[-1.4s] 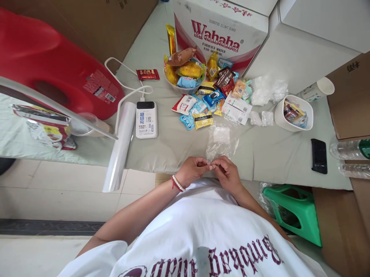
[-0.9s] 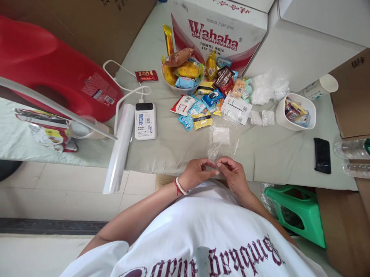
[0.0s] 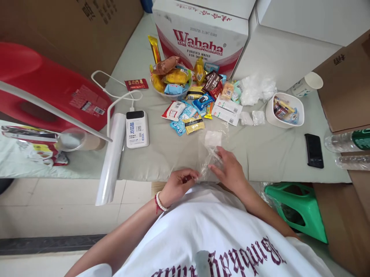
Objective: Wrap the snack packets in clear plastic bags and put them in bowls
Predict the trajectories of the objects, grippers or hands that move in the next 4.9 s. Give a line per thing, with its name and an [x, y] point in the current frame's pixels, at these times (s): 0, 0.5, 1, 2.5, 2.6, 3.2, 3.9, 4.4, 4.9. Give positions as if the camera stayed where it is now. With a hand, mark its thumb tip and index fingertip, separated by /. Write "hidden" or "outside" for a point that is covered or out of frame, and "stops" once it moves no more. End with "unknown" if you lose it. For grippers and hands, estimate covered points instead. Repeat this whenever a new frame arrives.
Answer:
clear plastic bag: [210, 157] [200, 164] [202, 164] [203, 158] stops
flat white snack packets with green print: [227, 110] [227, 110] [227, 110] [227, 110] [227, 110] [226, 110] [219, 109] [254, 72] [197, 154]
left hand: [197, 180]/[197, 181] [181, 153]/[182, 159] [174, 168]/[178, 169] [174, 151]/[172, 144] [186, 160]/[192, 156] [193, 163]/[194, 149] [196, 170]/[195, 150] [199, 171]/[191, 145] [179, 179]/[181, 158]
right hand: [214, 164]/[216, 151] [219, 154]/[218, 156] [225, 139]/[224, 131] [223, 144]/[224, 150] [225, 147]/[226, 152] [232, 110]/[235, 103] [220, 122]/[224, 108] [238, 91]/[243, 77] [203, 168]/[197, 149]

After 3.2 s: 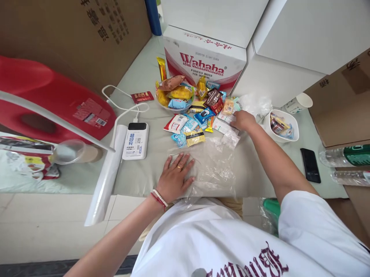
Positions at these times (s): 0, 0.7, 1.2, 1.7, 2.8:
clear plastic bag: [209, 169] [209, 169] [209, 169] [209, 169] [199, 161]
flat white snack packets with green print: [225, 124] [218, 123] [252, 93] [197, 167] [202, 166]
left hand: [193, 177]/[194, 162] [196, 184]/[195, 163] [199, 186]/[191, 159] [178, 195]/[181, 173] [183, 156]/[169, 139]
right hand: [231, 124]/[234, 118] [219, 135]/[223, 122] [237, 109]/[242, 96] [203, 183]/[198, 162] unknown

